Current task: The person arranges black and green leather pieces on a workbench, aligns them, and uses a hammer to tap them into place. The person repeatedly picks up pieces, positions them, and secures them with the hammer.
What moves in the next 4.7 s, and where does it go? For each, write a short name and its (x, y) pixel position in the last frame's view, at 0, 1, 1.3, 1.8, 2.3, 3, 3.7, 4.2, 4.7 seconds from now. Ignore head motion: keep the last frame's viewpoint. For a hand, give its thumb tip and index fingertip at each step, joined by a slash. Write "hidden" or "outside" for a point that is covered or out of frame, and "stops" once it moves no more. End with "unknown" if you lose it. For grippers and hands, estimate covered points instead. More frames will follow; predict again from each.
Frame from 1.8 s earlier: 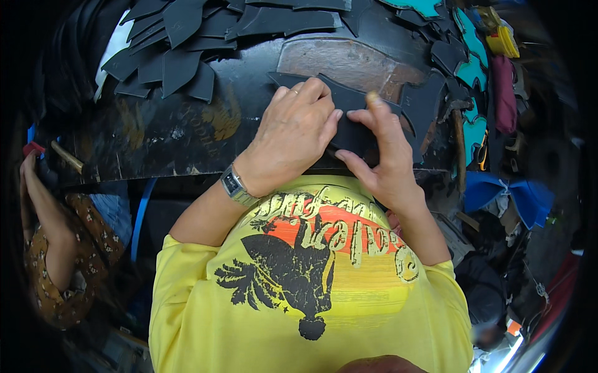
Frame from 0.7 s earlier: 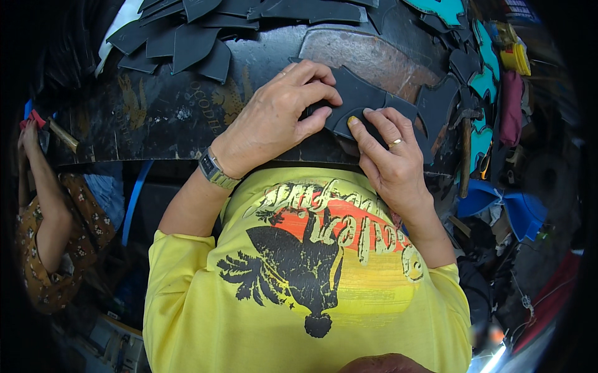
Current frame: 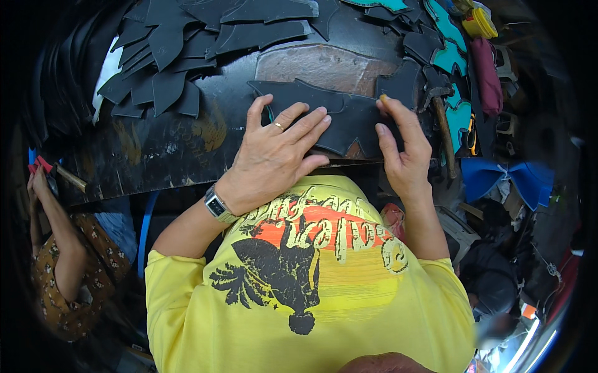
large black leather shoe upper: (335, 119) (340, 115) (343, 122) (310, 163) (310, 161) (307, 141) (313, 150) stops
curved black leather side panel: (400, 84) (400, 84) (397, 79) (366, 103) (359, 103) (358, 97) stops
left hand: (321, 163)/(326, 119) (338, 132)/(336, 77) (347, 124)/(351, 85) (317, 142)/(314, 133) (312, 133)/(311, 116) (305, 116)/(311, 104) (310, 129)/(315, 114) (310, 129)/(314, 115) (305, 136)/(318, 118)
right hand: (372, 131)/(375, 103) (351, 124)/(361, 75) (392, 93)/(422, 56) (379, 88)/(378, 38) (359, 143)/(367, 77) (348, 117)/(348, 65) (349, 117)/(348, 70) stops

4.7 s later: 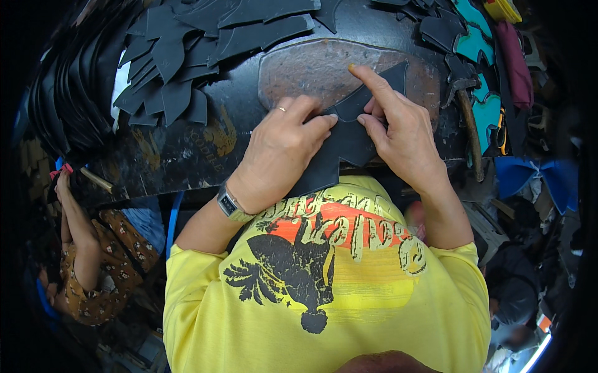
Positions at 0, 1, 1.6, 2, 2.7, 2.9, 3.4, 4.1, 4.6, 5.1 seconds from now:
large black leather shoe upper: (327, 154) (336, 153) (330, 147) (339, 146) (337, 152) (348, 144) (312, 117) (318, 115) (307, 114) (305, 115)
curved black leather side panel: (366, 97) (376, 101) (388, 73) (380, 48) (379, 58) (401, 72) (398, 81) (403, 80) (399, 81) (397, 80)
claw hammer with wooden handle: (470, 121) (470, 121) (470, 121) (470, 121) (470, 121) (470, 121) (468, 111) (471, 130) (469, 110) (453, 132)
left hand: (318, 136)/(330, 117) (321, 156)/(356, 126) (372, 113)/(387, 52) (372, 106)/(388, 59) (366, 116)/(384, 73) (353, 128)/(360, 52) (363, 167)/(380, 121) (383, 148)/(392, 113) (360, 164)/(380, 125) (361, 163)/(382, 125)
right hand: (365, 116)/(355, 66) (380, 135)/(387, 98) (389, 113)/(403, 64) (389, 117)/(441, 64) (384, 112)/(385, 85) (415, 100)/(413, 96) (461, 120)/(464, 120) (424, 114)/(427, 106) (469, 124)/(475, 100) (448, 145)/(452, 126)

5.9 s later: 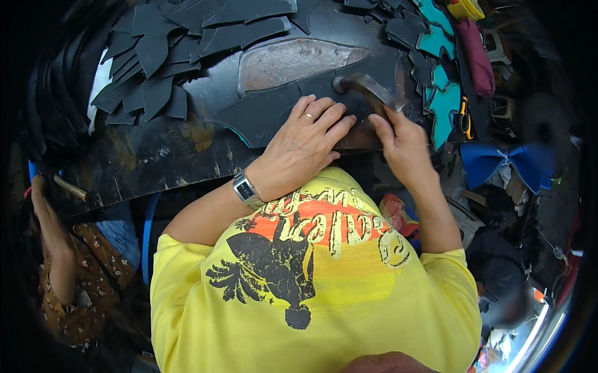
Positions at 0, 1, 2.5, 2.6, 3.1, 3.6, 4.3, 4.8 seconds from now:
large black leather shoe upper: (276, 112) (270, 113) (266, 111) (267, 108) (295, 103) (297, 102) (294, 104) (301, 100)
curved black leather side panel: (369, 75) (358, 80) (354, 78) (356, 77) (368, 69) (373, 70) (355, 78) (362, 74)
claw hammer with wooden handle: (381, 107) (360, 91) (363, 140) (337, 130) (356, 97) (359, 85) (388, 82) (436, 99)
left hand: (335, 154)/(354, 116) (264, 141)/(262, 101) (264, 133)/(267, 79) (264, 134)/(266, 76) (296, 148)/(298, 101) (299, 131)/(297, 92) (282, 136)/(280, 95) (303, 129)/(311, 81)
right hand: (385, 110)/(387, 87) (358, 115)/(358, 85) (344, 164)/(339, 122) (332, 148)/(327, 112) (362, 120)/(362, 90) (368, 111)/(368, 73) (387, 111)/(390, 80) (420, 128)/(424, 99)

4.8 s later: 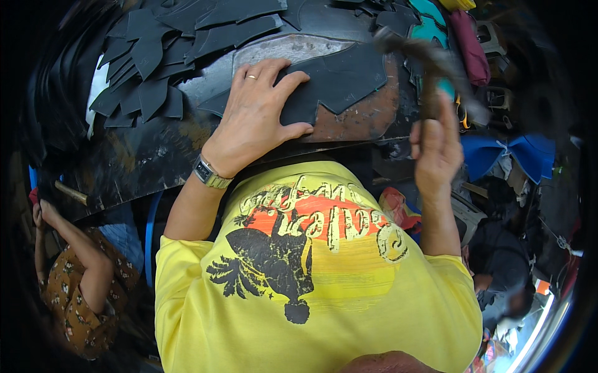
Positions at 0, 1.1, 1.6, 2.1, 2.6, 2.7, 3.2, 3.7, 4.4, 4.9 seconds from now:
large black leather shoe upper: (294, 95) (306, 133) (473, 83) (475, 78) stops
curved black leather side panel: (355, 67) hidden (464, 45) (465, 49) (465, 49) (465, 49) (465, 49) (465, 49) (465, 49) hidden
claw hammer with wooden handle: (430, 89) (399, 99) stops
left hand: (299, 124)/(305, 76) (260, 133)/(274, 127) (251, 120)/(260, 111) (286, 126)/(299, 110) (280, 146)/(301, 129) (276, 146)/(294, 128) (280, 167)/(280, 161) (283, 153)/(277, 150) (285, 150)/(292, 138) (261, 144)/(248, 155)
right hand: (415, 118)/(418, 89) (322, 124)/(305, 106) (489, 92)/(489, 83) (446, 88)/(437, 75) (312, 180)/(290, 147) (307, 183)/(283, 150) (314, 179)/(287, 170) (378, 110)/(335, 95) (325, 157)/(302, 137) (423, 3)/outside

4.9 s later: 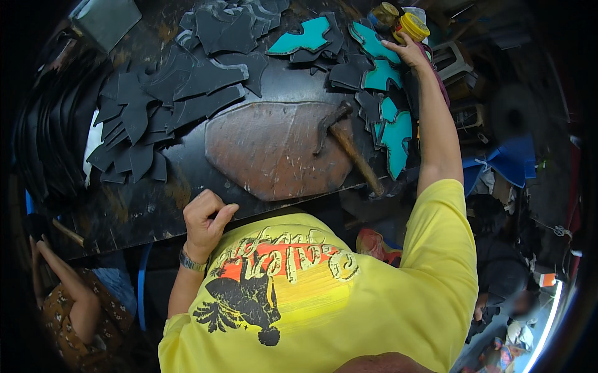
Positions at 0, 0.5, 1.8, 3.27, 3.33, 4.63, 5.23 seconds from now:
stack of teal winged leather pieces: (374, 43) (372, 43) (375, 31) (432, 23) (427, 24) (199, 175) (265, 86)
stack of black leather side panels: (349, 74) (349, 74) (353, 74) (358, 76) (359, 73) (187, 148) (200, 163)
left hand: (234, 204)/(224, 213) (236, 205)/(237, 199) (381, 100)/(380, 89) (384, 107)/(379, 83) (390, 99)/(383, 71) (204, 189)/(175, 154) (208, 191)/(178, 165)
right hand: (378, 45)/(395, 30) (371, 50)/(381, 31) (381, 35)/(384, 4) (437, 23)/(455, 27) (431, 21)/(444, 21) (228, 154)/(185, 129) (301, 86)/(309, 51)

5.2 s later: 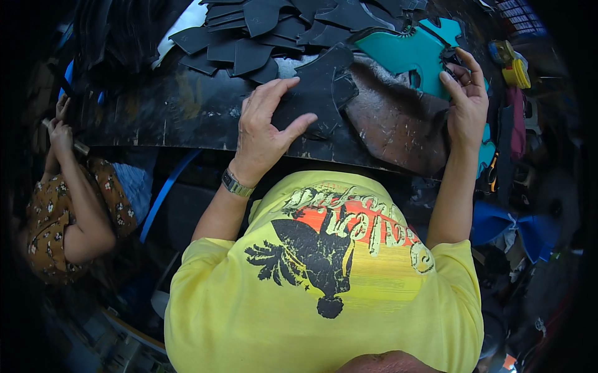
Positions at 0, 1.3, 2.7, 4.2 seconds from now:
claw hammer with wooden handle: (445, 140) (476, 145) hidden (472, 145)
stack of teal winged leather pieces: (411, 54) (413, 66) stops
stack of black leather side panels: (322, 89) (311, 92) stops
black winged leather piece: hidden (391, 136) (304, 98) (415, 166)
left hand: (312, 121)/(294, 79) (384, 123)/(401, 95) (299, 114)/(288, 84) (375, 128)/(390, 100)
right hand: (442, 73)/(457, 49) (470, 151)/(481, 132) (419, 92)/(425, 59) (426, 166)/(419, 105)

